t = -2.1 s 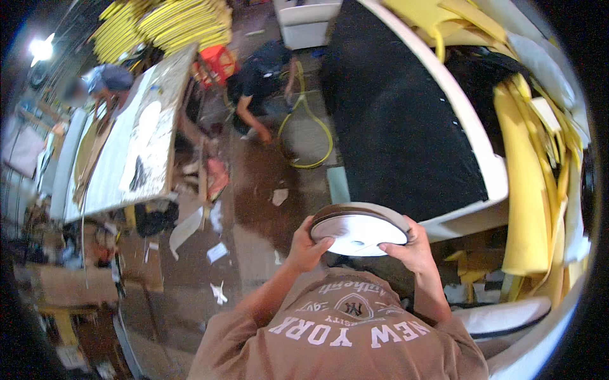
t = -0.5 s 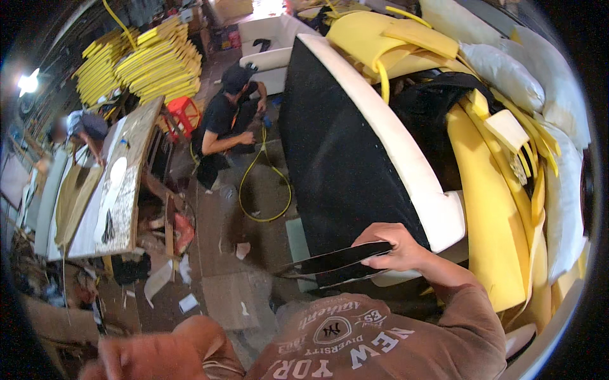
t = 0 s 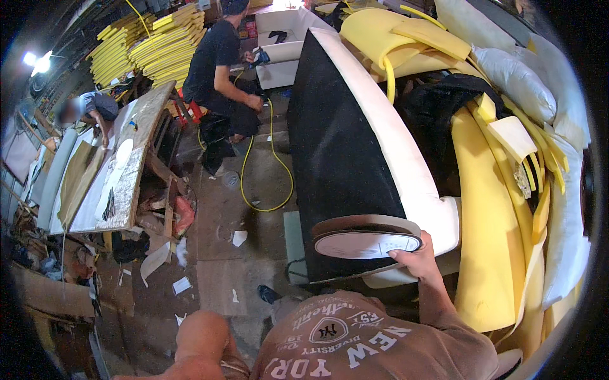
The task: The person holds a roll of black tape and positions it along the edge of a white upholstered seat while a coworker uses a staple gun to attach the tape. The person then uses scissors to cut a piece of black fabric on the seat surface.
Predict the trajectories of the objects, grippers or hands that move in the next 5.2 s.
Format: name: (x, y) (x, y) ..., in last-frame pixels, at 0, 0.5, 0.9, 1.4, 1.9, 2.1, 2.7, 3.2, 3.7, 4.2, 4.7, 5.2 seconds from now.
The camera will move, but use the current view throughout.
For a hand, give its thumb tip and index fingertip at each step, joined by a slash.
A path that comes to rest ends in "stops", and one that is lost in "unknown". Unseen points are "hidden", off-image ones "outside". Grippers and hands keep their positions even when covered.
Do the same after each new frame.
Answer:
roll of black tape with white label: (367, 239) (381, 225) (404, 212) (409, 211) (408, 211) (406, 212) (404, 213) stops
right hand: (390, 256)/(389, 234) (402, 244)/(404, 224) (421, 234)/(430, 211) (425, 233)/(435, 210) (424, 235)/(434, 210) (422, 235)/(433, 210) stops

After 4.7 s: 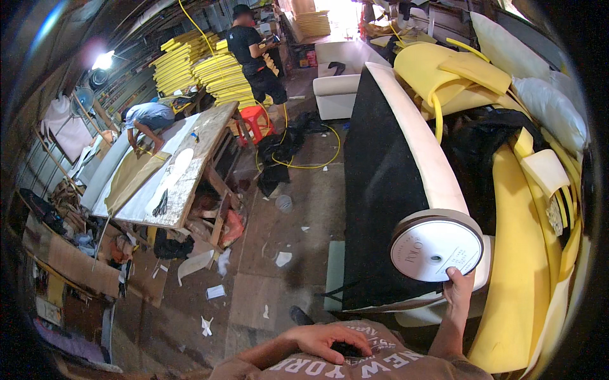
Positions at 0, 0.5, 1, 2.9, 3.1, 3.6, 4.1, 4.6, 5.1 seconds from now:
roll of black tape with white label: (436, 247) (436, 248) (421, 266) (574, 214) (573, 230) (523, 258) (511, 264) (471, 258) (471, 250)
left hand: (339, 363)/(370, 352) (356, 309)/(358, 290) (389, 285)/(389, 260) (378, 298)/(380, 288) (379, 299)/(381, 288) (390, 304)/(390, 293) (399, 313)/(399, 302) (372, 312)/(369, 302) (356, 315)/(353, 305)
right hand: (450, 268)/(461, 244) (449, 270)/(461, 244) (444, 282)/(446, 257) unknown

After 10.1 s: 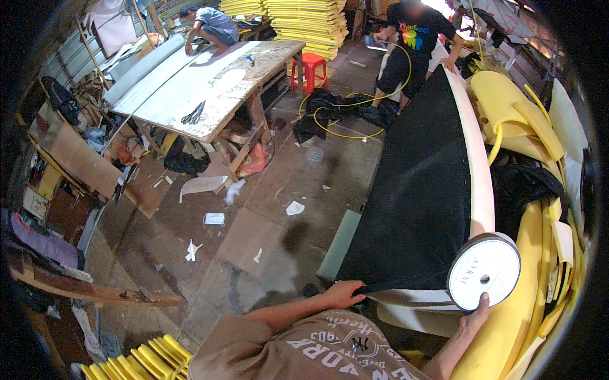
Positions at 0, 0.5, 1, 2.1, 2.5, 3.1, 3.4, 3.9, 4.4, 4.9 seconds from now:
roll of black tape with white label: (483, 272) (481, 272) (503, 255) (560, 283) hidden hidden hidden hidden hidden hidden
left hand: (363, 298)/(362, 287) (362, 296)/(360, 286) (358, 284)/(357, 273) (438, 299)/(443, 273) (453, 297)/(459, 271) (465, 293)/(472, 264) (468, 288)/(474, 265) (472, 287)/(478, 266) stops
right hand: (484, 294)/(486, 285) (483, 293)/(488, 283) (505, 278)/(513, 268) (564, 300)/(567, 288) unknown

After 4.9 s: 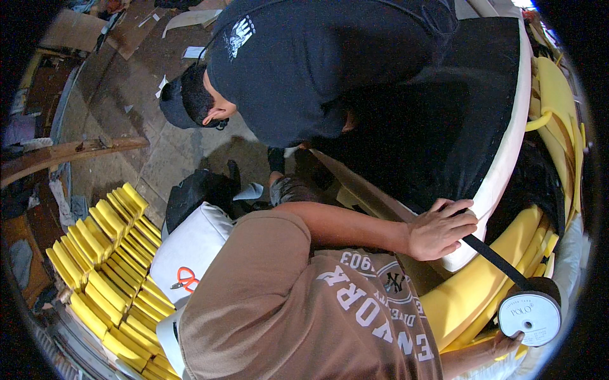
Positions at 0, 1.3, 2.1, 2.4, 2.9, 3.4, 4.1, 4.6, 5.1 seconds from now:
roll of black tape with white label: hidden hidden hidden (511, 319) (503, 289) (500, 303) (490, 299) stops
left hand: (455, 247)/(472, 229) (454, 246)/(470, 231) (457, 248)/(472, 238) (466, 246)/(469, 239) (495, 249)/(494, 240) (500, 264)/(505, 253) (492, 257)/(497, 251) stops

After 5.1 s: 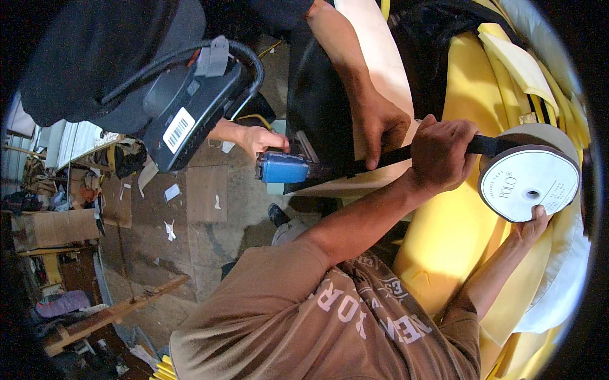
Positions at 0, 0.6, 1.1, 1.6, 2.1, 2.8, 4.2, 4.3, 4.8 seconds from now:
roll of black tape with white label: (528, 178) (527, 173) (529, 175) (535, 168) (534, 173) (517, 166) (490, 170) (489, 172) (434, 267)
left hand: (474, 146)/(471, 136) (468, 141)/(468, 129) (469, 143)/(472, 129) (472, 127)/(474, 118) (476, 137)/(475, 125) (390, 242)/(408, 188) (222, 302)/(248, 281) (217, 301)/(244, 282) (188, 282)/(207, 278)
right hand: (538, 208)/(542, 183) (537, 204)/(542, 179) (539, 206)/(546, 182) (546, 198)/(551, 173) (544, 203)/(547, 177) (535, 197)/(541, 167) (512, 218)/(521, 191) (511, 220)/(522, 191) (425, 307)/(450, 297)

